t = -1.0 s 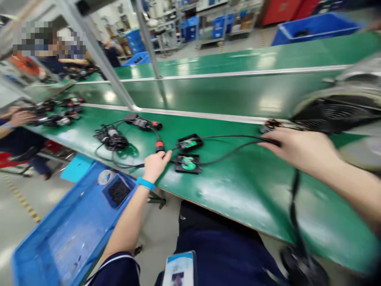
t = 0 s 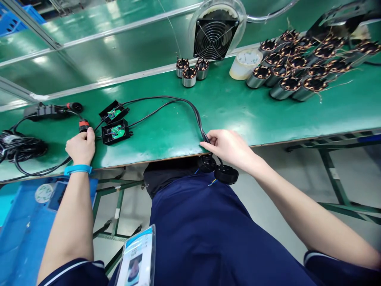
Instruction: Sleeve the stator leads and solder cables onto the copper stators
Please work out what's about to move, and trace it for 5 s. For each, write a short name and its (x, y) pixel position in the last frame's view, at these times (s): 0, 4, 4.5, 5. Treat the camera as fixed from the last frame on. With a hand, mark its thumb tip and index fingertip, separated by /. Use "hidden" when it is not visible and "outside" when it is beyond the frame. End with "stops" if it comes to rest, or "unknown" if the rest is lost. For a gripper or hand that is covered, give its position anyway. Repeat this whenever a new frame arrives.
pair of black cables with open circuit boxes and round caps: (115, 123) (71, 124) stops
thin solder wire: (173, 32) (173, 32) (173, 32) (149, 18)
left hand: (92, 132)/(92, 140) (160, 62)/(171, 55) (170, 75)/(169, 78) (134, 84)/(144, 102)

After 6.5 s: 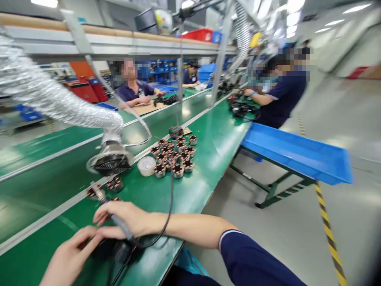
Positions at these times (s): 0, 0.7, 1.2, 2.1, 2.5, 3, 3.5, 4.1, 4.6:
grey soldering iron: (119, 222) (128, 215) (128, 214) (112, 231) (117, 221) (115, 219) (133, 190) (130, 194) (130, 196)
thin solder wire: hidden (16, 226) (22, 228) (38, 216) (28, 222) (24, 222) (32, 211) (37, 208) (35, 208)
right hand: (97, 238)/(97, 220) (101, 230)/(109, 209) (100, 230)/(110, 208) (96, 244)/(88, 238) (105, 228)/(96, 227) (104, 221)/(92, 222) (115, 192)/(111, 180) (112, 200)/(104, 204) (111, 202)/(104, 208)

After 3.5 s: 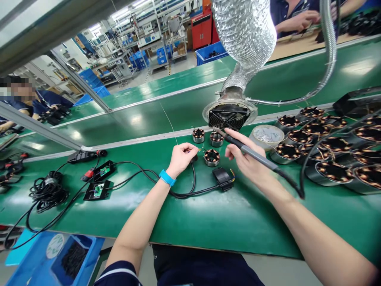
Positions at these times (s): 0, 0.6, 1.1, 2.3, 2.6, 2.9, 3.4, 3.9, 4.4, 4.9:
grey soldering iron: (250, 152) (246, 155) (245, 157) (248, 158) (248, 157) (249, 157) (224, 155) (219, 155) (216, 157) (212, 161)
right hand: (228, 142)/(226, 128) (222, 148)/(212, 147) (220, 150)/(210, 151) (223, 149)/(213, 150) (223, 149)/(213, 150) (223, 147)/(213, 147) (206, 148)/(199, 140) (205, 150)/(194, 140) (202, 152)/(190, 142) (201, 152)/(189, 146)

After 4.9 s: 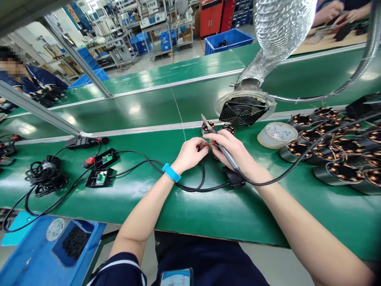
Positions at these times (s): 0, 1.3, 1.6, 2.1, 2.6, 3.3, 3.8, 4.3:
grey soldering iron: (226, 154) (235, 147) (234, 148) (272, 149) (264, 152) (270, 152) (275, 151) (275, 152)
thin solder wire: (180, 114) (184, 114) (185, 116) stops
left hand: (208, 148)/(209, 149) (212, 146)/(210, 149) (213, 146)/(210, 149) (214, 146)/(211, 150) stops
right hand: (214, 145)/(203, 137) (217, 146)/(211, 133) (219, 146)/(211, 133) (245, 136)/(231, 142) (237, 143)/(227, 150) (241, 142)/(230, 148) stops

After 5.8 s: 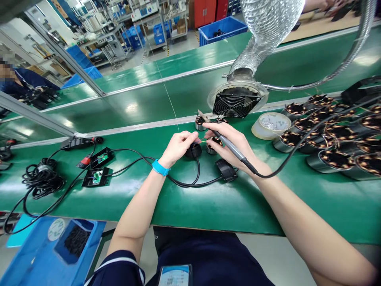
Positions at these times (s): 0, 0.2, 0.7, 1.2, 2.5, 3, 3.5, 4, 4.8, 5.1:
grey soldering iron: (230, 146) (227, 147) (221, 149) (216, 155) (259, 153) (259, 153) (264, 152) (263, 151) (237, 145) (228, 150)
left hand: (201, 133)/(200, 144) (198, 141)/(201, 148) (202, 146)/(203, 151) (202, 147)/(204, 149) (204, 145)/(205, 151) (204, 146)/(204, 150) (204, 145)/(205, 151) (204, 145)/(204, 151) (203, 145)/(203, 150) (201, 144)/(201, 149)
right hand: (211, 141)/(202, 127) (207, 143)/(198, 129) (203, 143)/(194, 132) (206, 149)/(192, 140) (227, 143)/(219, 153) (228, 142)/(218, 152) (232, 140)/(220, 151) (232, 140)/(220, 150) (217, 144)/(213, 133) (211, 150)/(207, 137)

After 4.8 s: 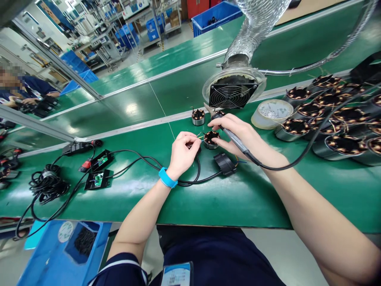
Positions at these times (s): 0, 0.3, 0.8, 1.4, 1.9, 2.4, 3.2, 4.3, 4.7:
grey soldering iron: (234, 138) (226, 144) (234, 146) (234, 143) (237, 145) stops
thin solder wire: (164, 112) (161, 111) (165, 105) (173, 98) (187, 95) (170, 103) (163, 107) (158, 111) (161, 110)
copper-wound stator: (211, 140) (211, 139) (218, 141) (220, 139) (221, 139) (219, 141) (218, 142) stops
left hand: (200, 140)/(200, 146) (197, 140)/(198, 145) (195, 140)/(195, 144) (222, 137)/(203, 139) (219, 140)/(198, 139) (219, 143)/(205, 147) (217, 147)/(203, 149) (209, 151)/(200, 151) (209, 150)/(203, 152)
right hand: (213, 138)/(208, 127) (209, 145)/(203, 132) (212, 148)/(211, 133) (215, 146)/(214, 130) (217, 145)/(216, 130) (215, 147)/(214, 132) stops

